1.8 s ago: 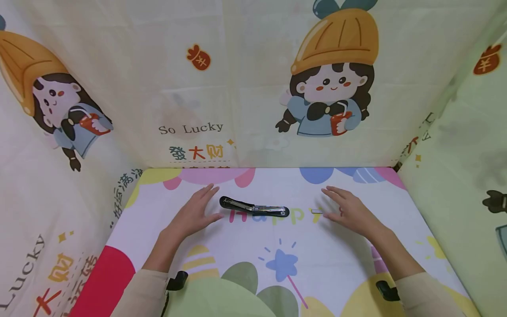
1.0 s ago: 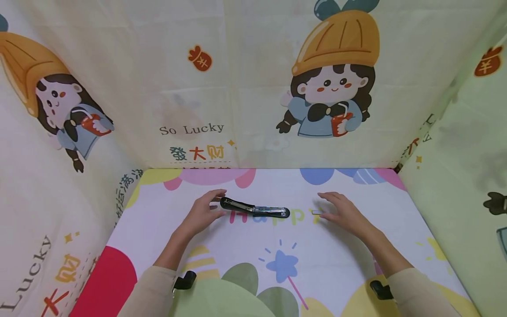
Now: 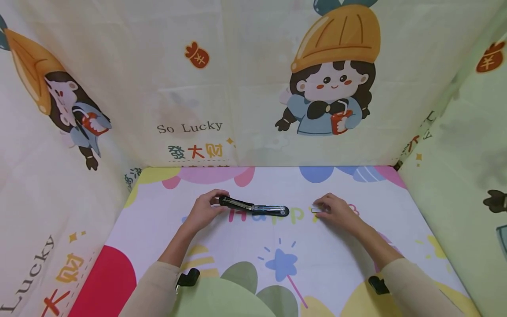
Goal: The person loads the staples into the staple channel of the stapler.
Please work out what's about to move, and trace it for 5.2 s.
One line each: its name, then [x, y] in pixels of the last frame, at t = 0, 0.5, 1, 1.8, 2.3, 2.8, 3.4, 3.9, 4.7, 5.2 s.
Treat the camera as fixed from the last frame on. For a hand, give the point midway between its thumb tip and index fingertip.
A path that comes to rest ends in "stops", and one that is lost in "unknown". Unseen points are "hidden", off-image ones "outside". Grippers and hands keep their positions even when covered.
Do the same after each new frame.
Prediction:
strip of silver staples: [315, 211] [315, 211] [315, 210] [308, 206] [291, 202] [275, 203] [264, 206] stops
right hand: [317, 211] [317, 213] [318, 213] [309, 209] [293, 205] [276, 206] [265, 209] stops

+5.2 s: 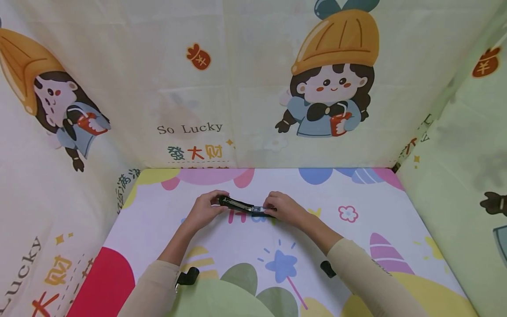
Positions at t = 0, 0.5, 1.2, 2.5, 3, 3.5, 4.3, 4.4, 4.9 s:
right hand: [263, 213] [263, 213] [262, 214] [275, 216] [276, 218] [283, 215] stops

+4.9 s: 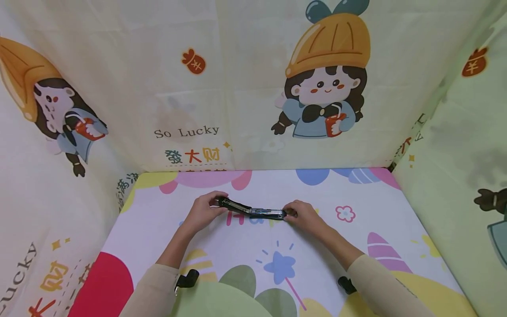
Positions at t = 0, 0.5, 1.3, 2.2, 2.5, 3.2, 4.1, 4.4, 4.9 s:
black stapler: [251, 211] [253, 211] [257, 210] [261, 210] [263, 210] [267, 208] [272, 210] stops
left hand: [226, 204] [230, 202] [241, 199] [256, 199] [263, 200] [272, 205] [278, 209] stops

